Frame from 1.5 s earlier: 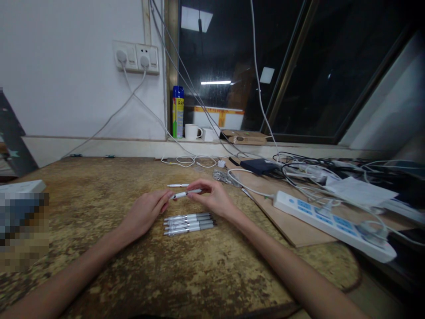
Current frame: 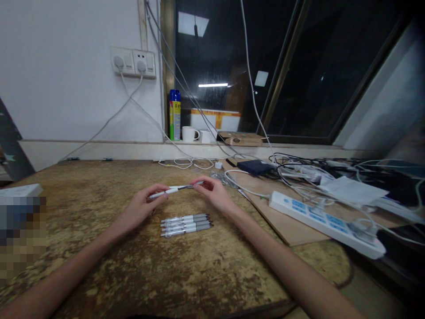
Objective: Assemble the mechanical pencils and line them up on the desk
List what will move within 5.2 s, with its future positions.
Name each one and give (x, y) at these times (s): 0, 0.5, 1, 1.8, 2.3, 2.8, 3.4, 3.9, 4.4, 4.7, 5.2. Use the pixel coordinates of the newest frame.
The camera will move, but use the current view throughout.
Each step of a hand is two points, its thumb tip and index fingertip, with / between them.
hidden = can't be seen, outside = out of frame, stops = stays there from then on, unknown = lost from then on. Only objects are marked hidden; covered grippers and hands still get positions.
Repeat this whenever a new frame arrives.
thin dark refill: (184, 187) (182, 187) (184, 189) (191, 179) (188, 181) stops
right hand: (193, 187)/(190, 185) (202, 180)/(199, 179) (192, 184)/(190, 194) (203, 180)/(202, 180) (201, 182)/(200, 180) (200, 181)/(199, 180) (200, 180)/(197, 185) (202, 178)/(198, 187) (203, 176)/(198, 189) stops

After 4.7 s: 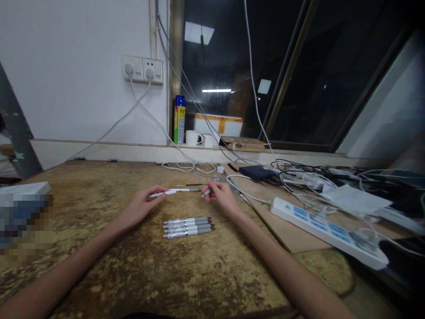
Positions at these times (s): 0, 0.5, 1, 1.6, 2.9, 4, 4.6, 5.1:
white mechanical pencil: (163, 193) (163, 192) (162, 190) (167, 194) (167, 196) (166, 194) (173, 197) (173, 198)
gray pencil grip tip: (206, 192) (207, 192) (206, 194) (199, 199) (194, 201) (198, 189) (191, 196) (189, 197)
thin dark refill: (191, 184) (191, 184) (190, 186) (188, 191) (185, 194) (184, 191) hidden hidden
left hand: (167, 195)/(170, 194) (166, 194)/(169, 194) (167, 192)/(169, 192) (171, 196)/(174, 194) (171, 198)/(175, 197) (171, 196)/(174, 196) (175, 199)/(178, 199) (175, 200)/(179, 199)
right hand: (207, 179)/(202, 193) (207, 178)/(202, 194) (207, 179)/(202, 195) (196, 189)/(195, 199) (193, 191)/(191, 201) (193, 191)/(192, 188) (189, 193)/(187, 193) (191, 191)/(185, 195)

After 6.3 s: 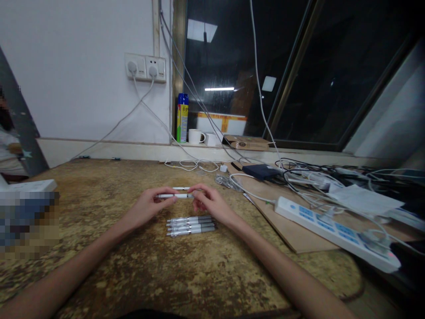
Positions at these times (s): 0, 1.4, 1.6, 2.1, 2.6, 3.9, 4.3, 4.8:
white mechanical pencil: (176, 196) (177, 198) (173, 194) (179, 209) (214, 186) (216, 186) stops
gray pencil grip tip: (191, 196) (192, 197) (189, 201) (171, 227) (206, 201) (207, 198) stops
left hand: (178, 198)/(181, 196) (179, 199)/(181, 200) (177, 196)/(178, 197) (186, 206)/(185, 214) unknown
right hand: (193, 193)/(187, 193) (194, 192)/(188, 193) (190, 198)/(183, 197) (186, 195)/(182, 195) (219, 170)/(217, 175) (230, 166)/(223, 173) (231, 166)/(225, 173) (231, 167)/(226, 171)

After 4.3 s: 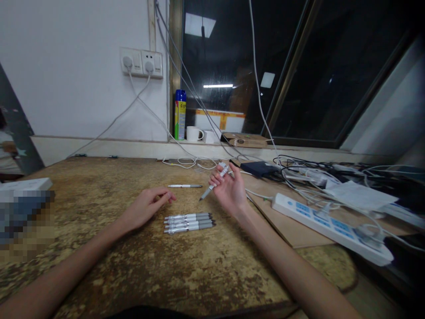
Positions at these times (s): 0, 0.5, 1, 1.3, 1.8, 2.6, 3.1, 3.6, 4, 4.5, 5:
white mechanical pencil: (215, 182) (216, 182) (216, 181) (216, 181) (217, 181) (217, 181) (214, 182) (182, 200) (184, 200) (184, 209) (185, 210)
left hand: (172, 195)/(175, 203) (173, 195)/(175, 203) (174, 196)/(175, 204) (174, 196)/(175, 204) (174, 196)/(176, 204) (174, 196)/(176, 204) (175, 195)/(177, 202) (183, 204)/(187, 199) (174, 200)/(175, 201) (174, 209)/(174, 210) (175, 208)/(176, 211)
right hand: (229, 163)/(222, 170) (229, 164)/(223, 168) (230, 164)/(225, 166) (231, 164)/(225, 166) (231, 164)/(225, 166) (231, 163)/(224, 167) (219, 166)/(219, 171) (186, 201)/(184, 200) (194, 201)/(196, 205) (194, 212)/(195, 212) (194, 209)/(194, 211)

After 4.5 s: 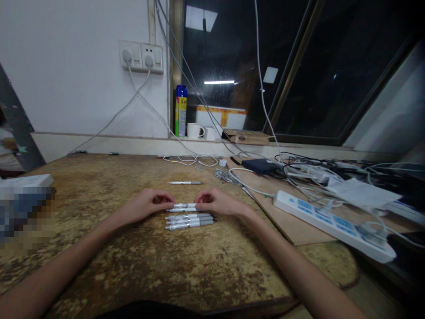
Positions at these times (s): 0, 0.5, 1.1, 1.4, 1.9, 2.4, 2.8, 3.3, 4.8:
white mechanical pencil: (186, 183) (186, 183) (186, 183) (186, 183) (186, 183) (186, 183) (186, 183) (186, 183) (181, 192)
left hand: (175, 205)/(175, 206) (175, 204)/(177, 208) (177, 212)/(178, 212) (177, 215)/(179, 212) (177, 214)/(180, 212) (178, 209)/(180, 209) (176, 203)/(179, 206) (173, 201)/(176, 205) (175, 195)/(180, 192)
right hand: (195, 208)/(196, 208) (195, 206)/(195, 208) (195, 210)/(195, 211) (195, 215)/(195, 212) (198, 234)/(192, 211) (196, 230)/(190, 207) (192, 210)/(190, 206) (203, 188)/(202, 191) (193, 196)/(191, 191)

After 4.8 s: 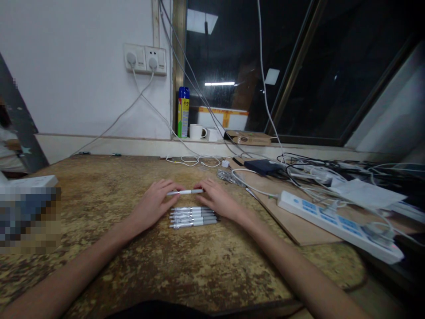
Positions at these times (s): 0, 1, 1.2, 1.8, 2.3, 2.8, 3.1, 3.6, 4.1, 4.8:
right hand: (197, 197)/(196, 192) (206, 193)/(200, 192) (204, 190)/(199, 190) (194, 193)/(194, 193) stops

